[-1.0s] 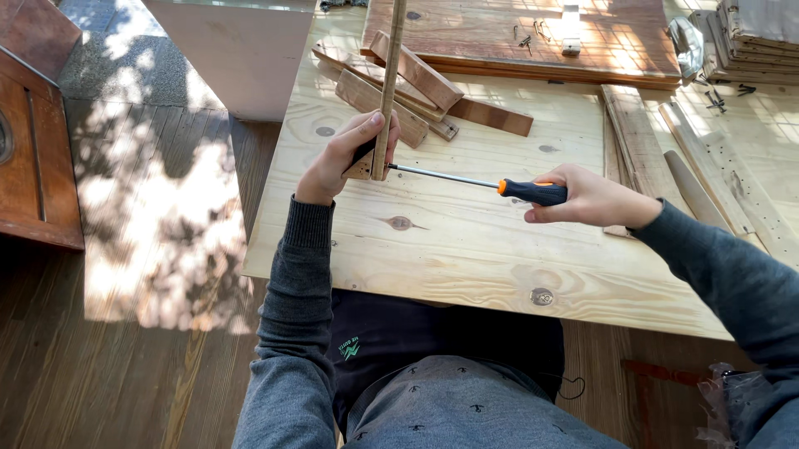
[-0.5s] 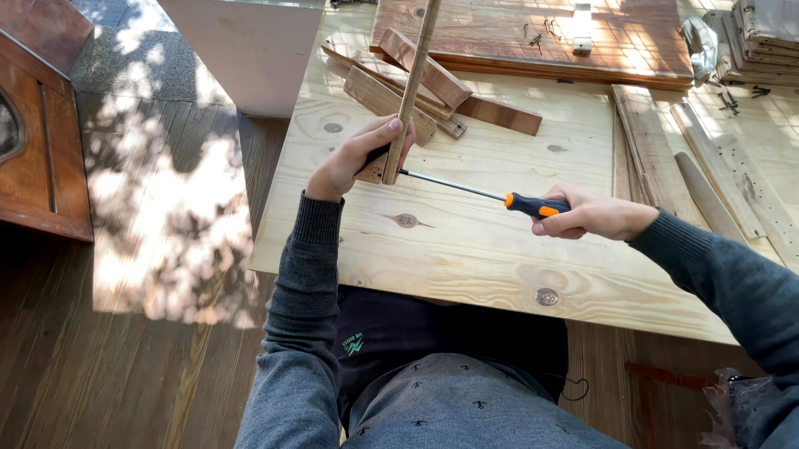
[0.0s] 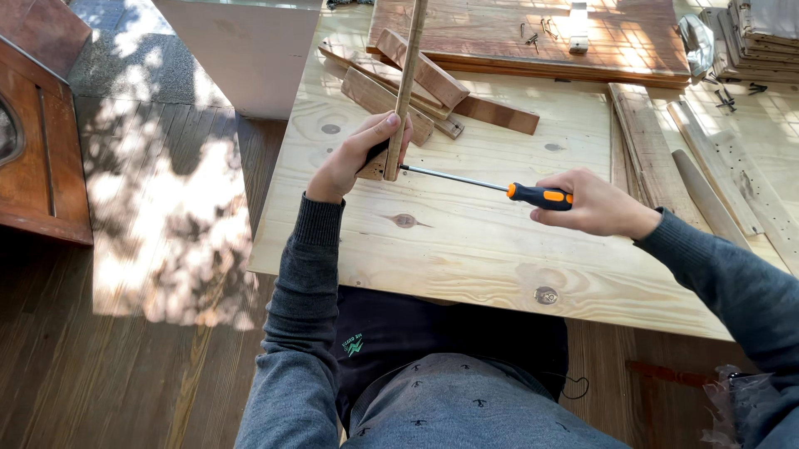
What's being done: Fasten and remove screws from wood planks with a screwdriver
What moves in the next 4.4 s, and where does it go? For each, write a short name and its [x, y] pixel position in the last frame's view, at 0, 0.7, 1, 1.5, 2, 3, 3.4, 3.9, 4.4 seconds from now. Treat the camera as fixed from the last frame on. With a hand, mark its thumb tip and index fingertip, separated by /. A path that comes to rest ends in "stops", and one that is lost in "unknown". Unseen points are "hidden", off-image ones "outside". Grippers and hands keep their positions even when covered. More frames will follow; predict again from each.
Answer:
right hand: [535, 214]/[550, 218] [541, 236]/[564, 233] [550, 197]/[558, 188] [540, 196]/[548, 184] [521, 221]/[537, 223] [520, 194]/[552, 190] [526, 185]/[549, 174] [517, 201]/[548, 215] [512, 178]/[528, 191]

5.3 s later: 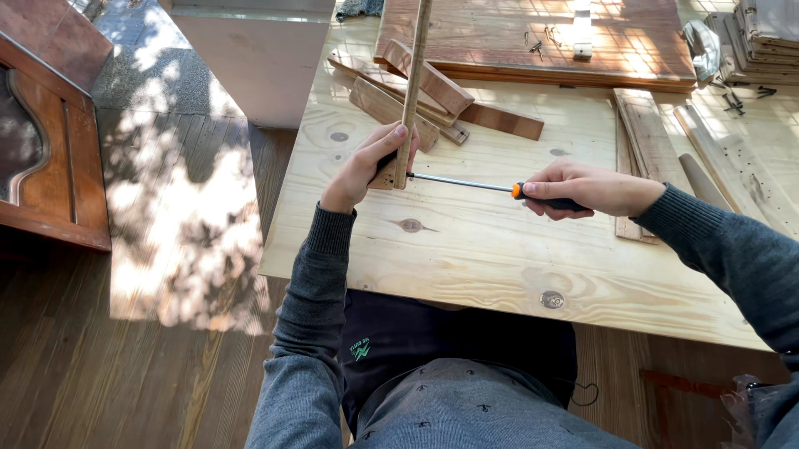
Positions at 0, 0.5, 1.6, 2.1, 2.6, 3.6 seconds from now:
screwdriver with black and orange handle: [513, 190] [529, 183] [541, 191] [551, 152] stops
L-shaped joined wooden planks: [411, 104] [418, 105] [391, 105] [456, 124] [430, 119] [419, 121]
left hand: [408, 122]/[410, 157] [424, 133]/[433, 129] [381, 116]/[411, 133] [455, 152]/[478, 148] [432, 135]/[443, 134] [406, 122]/[433, 136]
right hand: [522, 189]/[543, 217] [540, 186]/[554, 210] [547, 204]/[555, 176] [495, 219]/[491, 187] [496, 205]/[502, 172] [500, 211]/[515, 182]

